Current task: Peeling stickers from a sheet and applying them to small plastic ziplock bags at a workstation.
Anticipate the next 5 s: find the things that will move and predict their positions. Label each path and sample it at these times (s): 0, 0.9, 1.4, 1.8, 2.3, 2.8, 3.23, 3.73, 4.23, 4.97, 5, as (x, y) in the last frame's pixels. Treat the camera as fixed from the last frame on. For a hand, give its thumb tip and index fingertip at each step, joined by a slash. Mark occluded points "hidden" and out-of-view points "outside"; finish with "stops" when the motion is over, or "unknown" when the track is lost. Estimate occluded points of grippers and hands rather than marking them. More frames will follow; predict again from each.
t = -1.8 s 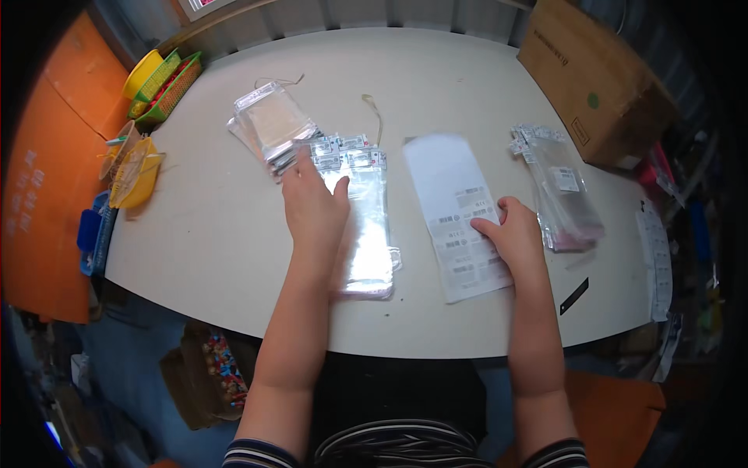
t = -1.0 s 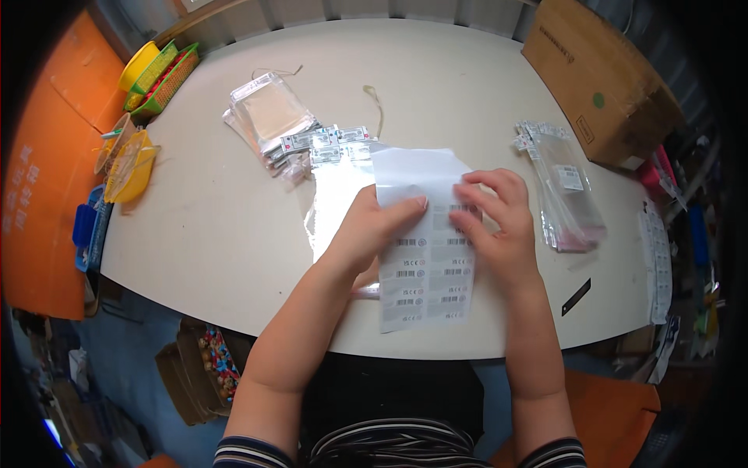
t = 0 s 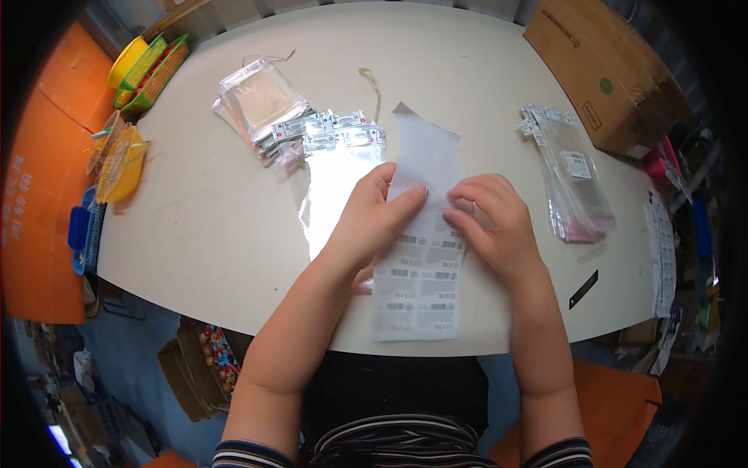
white barcode sticker sheet: (421, 232) (417, 236) (415, 251) (413, 257) (423, 212) (419, 216) (423, 219) (429, 219) (464, 150) (440, 138) (440, 138)
barcode sticker: (444, 219) (443, 220) (437, 239) (446, 244) (445, 200) (440, 193) (452, 192) (466, 201) (420, 155) (454, 188) (454, 187)
barcode sticker: (401, 247) (396, 246) (393, 248) (390, 247) (400, 226) hidden hidden hidden (445, 157) (430, 149) (430, 149)
barcode sticker: (399, 281) (391, 277) (381, 282) (376, 283) (400, 259) hidden hidden hidden (441, 180) (440, 167) (440, 167)
barcode sticker: (442, 252) (439, 249) (442, 257) (439, 264) (445, 225) (442, 227) (440, 228) (450, 218) (483, 164) (462, 141) (462, 141)
left hand: (431, 190)/(429, 178) (405, 173)/(410, 174) (407, 177)/(414, 180) (403, 177)/(413, 182) (419, 180)/(380, 150) (439, 203)/(432, 185) (426, 197)/(428, 187) (434, 204)/(444, 198) (389, 153)/(393, 149) (416, 167)/(430, 169) (418, 167)/(432, 168)
right hand: (454, 216)/(459, 204) (449, 211)/(453, 206) (459, 232)/(461, 227) (470, 242)/(474, 235) (466, 208)/(464, 192) (462, 206)/(452, 188) (481, 176)/(472, 188) (484, 181)/(475, 193) (508, 120)/(514, 119) (479, 178)/(476, 190) (478, 182)/(477, 193)

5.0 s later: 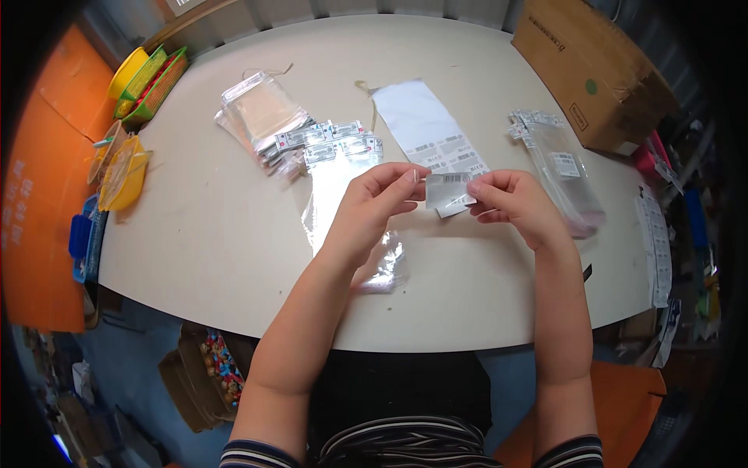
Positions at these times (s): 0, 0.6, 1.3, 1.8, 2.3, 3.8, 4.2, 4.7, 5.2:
barcode sticker: (448, 190) (498, 234) (530, 259) (500, 264) (495, 292) (484, 281) (486, 280) (526, 260) hidden
clear plastic bag with printed header: hidden (353, 220) (463, 274) (473, 276) (473, 276) (473, 276) (475, 275) (526, 269) (533, 274)
left hand: (413, 172)/(426, 173) (375, 247)/(364, 230) (489, 319)/(479, 278) (426, 304)/(420, 263) (475, 285)/(464, 254) (467, 272)/(460, 251) (470, 287)/(477, 253) (436, 310)/(416, 257) (431, 294)/(408, 251)
right hand: (470, 185)/(470, 195) (517, 228)/(511, 235) (551, 259)/(540, 257) (523, 273)/(511, 266) (519, 281)/(510, 289) (498, 274)/(503, 286) (495, 280)/(512, 290) (522, 284)/(525, 251) (449, 201)/(454, 194)

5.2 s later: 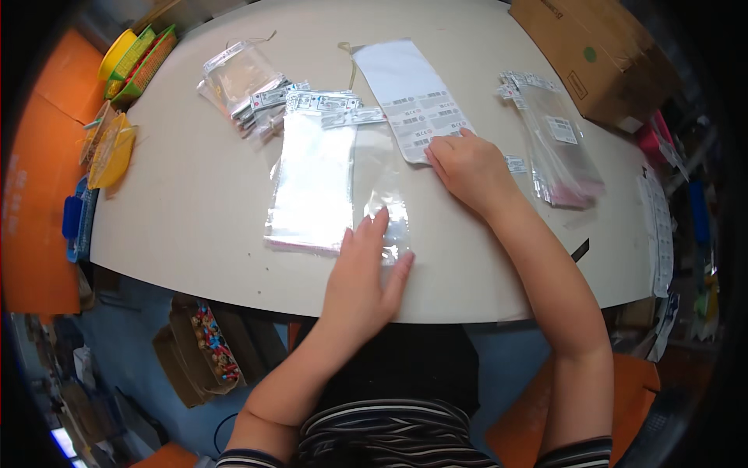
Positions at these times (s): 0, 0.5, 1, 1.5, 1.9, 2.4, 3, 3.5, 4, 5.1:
white barcode sticker sheet: (415, 99) (418, 103) (426, 220) (430, 237) (437, 215) (440, 220) (446, 238) (446, 236) (477, 180) (478, 167)
barcode sticker: (401, 106) (404, 143) (407, 204) (424, 236) (422, 238) (424, 246) (424, 270) (432, 325) (531, 200) (413, 215)
barcode sticker: (409, 124) (409, 170) (407, 245) (415, 269) (418, 273) (420, 281) (418, 295) (423, 290) (463, 214) hidden
barcode sticker: (434, 102) hidden hidden hidden hidden hidden hidden (476, 258) (499, 189) hidden
left hand: (406, 258)/(381, 210) (374, 201)/(355, 173) (402, 208)/(418, 198) (415, 214)/(433, 204) (404, 207)/(426, 200) (411, 208)/(437, 210) (409, 215)/(432, 215) (405, 211)/(428, 212) (423, 155)/(415, 146) (395, 235)/(378, 212)
right hand: (430, 161)/(436, 153) (418, 151)/(423, 142) (454, 216)/(458, 187) (447, 241)/(451, 219) (452, 242)/(451, 226) (454, 240)/(457, 233) (456, 280)/(459, 281) (462, 330)/(468, 328) (502, 279)/(539, 233) (444, 202)/(449, 208)

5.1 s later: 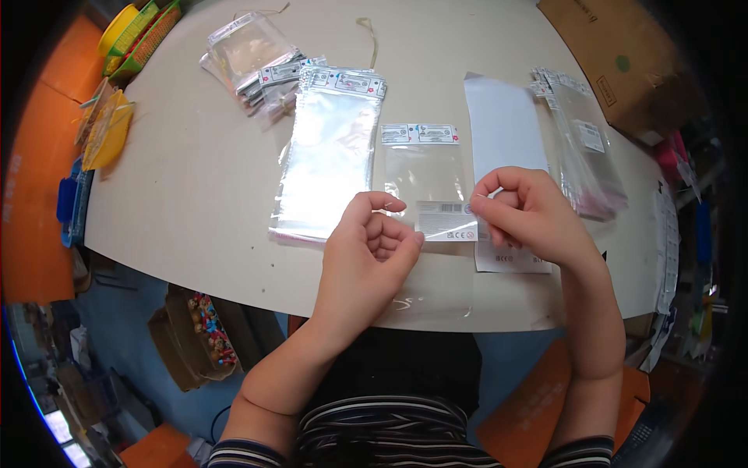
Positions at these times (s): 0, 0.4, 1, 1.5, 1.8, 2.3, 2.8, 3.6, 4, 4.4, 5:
white barcode sticker sheet: (510, 173) (510, 173) (510, 173) (510, 173) (510, 173) (510, 173) (485, 164) (441, 216) (449, 213) stops
barcode sticker: (446, 221) (431, 213) (431, 215) (431, 215) (435, 215) (445, 207) hidden hidden hidden hidden hidden
barcode sticker: hidden hidden (529, 175) (529, 175) (529, 175) (529, 175) hidden hidden (482, 222) (480, 216) (475, 228)
clear plastic bag with printed header: (427, 220) (427, 220) (427, 220) (427, 220) (427, 217) (433, 210) (470, 184) stops
left hand: (418, 237)/(401, 209) (412, 229)/(392, 202) (411, 229)/(393, 198) (414, 234)/(395, 201) (422, 256)/(432, 202) (434, 253)/(433, 198) (458, 189)/(450, 165) (429, 223)/(429, 228) (426, 221)/(428, 228) (423, 218)/(424, 227) (429, 221)/(412, 198)
right hand: (475, 205)/(478, 211) (456, 197)/(458, 205) (458, 204)/(460, 207) (453, 206)/(459, 209) (462, 208)/(473, 176) (474, 244)/(483, 189) (507, 263)/(510, 221) (461, 257)/(463, 241) (462, 258)/(465, 246) (467, 249)/(471, 239) (463, 265)/(465, 263)

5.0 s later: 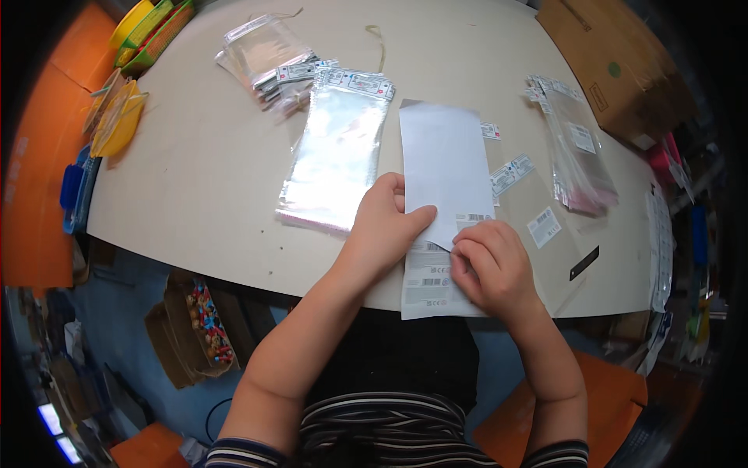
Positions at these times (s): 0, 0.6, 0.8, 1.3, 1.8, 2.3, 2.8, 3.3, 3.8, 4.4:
white barcode sticker sheet: (448, 208) (451, 206) (450, 205) (514, 179) stops
barcode sticker: (430, 248) (445, 295) (457, 334) (511, 190) (530, 181) (441, 223) (435, 213) (435, 218) (428, 216) (427, 215)
barcode sticker: (473, 221) (477, 221) (477, 221) (508, 214) (538, 208) stops
clear plastic bag with printed header: (339, 150) (339, 150) (339, 150) (351, 176) (422, 218) stops
left hand: (431, 212)/(415, 192) (433, 211)/(417, 188) (434, 208)/(418, 184) (394, 245)/(361, 216) (444, 272)/(428, 238) (411, 223)/(395, 197) (408, 222)/(384, 188) (413, 237)/(396, 204) (409, 233)/(391, 203) (406, 231)/(390, 202)
right hand: (463, 253)/(464, 249) (474, 312)/(477, 310) (491, 326)/(499, 319) (505, 253)/(531, 212) (534, 238)/(547, 207) (478, 217)/(481, 221) (465, 208)/(473, 213) (459, 204)/(467, 211) (451, 201)/(456, 208) (449, 204)/(456, 208)

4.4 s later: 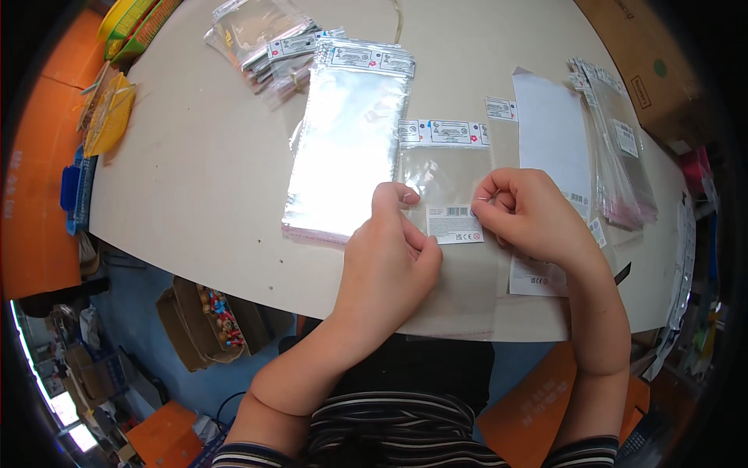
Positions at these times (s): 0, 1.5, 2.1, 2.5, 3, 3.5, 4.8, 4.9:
white barcode sticker sheet: (553, 178) (555, 173) (558, 182) (521, 202) (472, 239) (470, 250) (482, 268) (482, 268)
barcode sticker: (455, 223) (511, 197) (532, 204) (532, 204) (532, 204) (532, 204) hidden hidden
barcode sticker: (574, 204) (571, 196) (555, 205) (544, 210) (500, 251) (507, 269) (546, 319) (546, 319)
clear plastic bag with printed header: (445, 222) (498, 213) (541, 226) stops
clear plastic bag with printed header: hidden (450, 216) (448, 223) (415, 210) stops
left hand: (428, 240)/(411, 204) (502, 242)/(503, 195) (466, 254)/(456, 196) (451, 255)/(440, 212) (465, 273)/(469, 238) (479, 283)/(484, 258) (471, 271)/(478, 251) (471, 270)/(477, 249)
right hand: (481, 210)/(488, 214) (567, 272)/(567, 254) (586, 295)/(593, 288) (521, 306)/(529, 305) (544, 267)/(562, 233) (517, 287)/(523, 260) (565, 367)/(576, 357) (566, 367)/(577, 356)

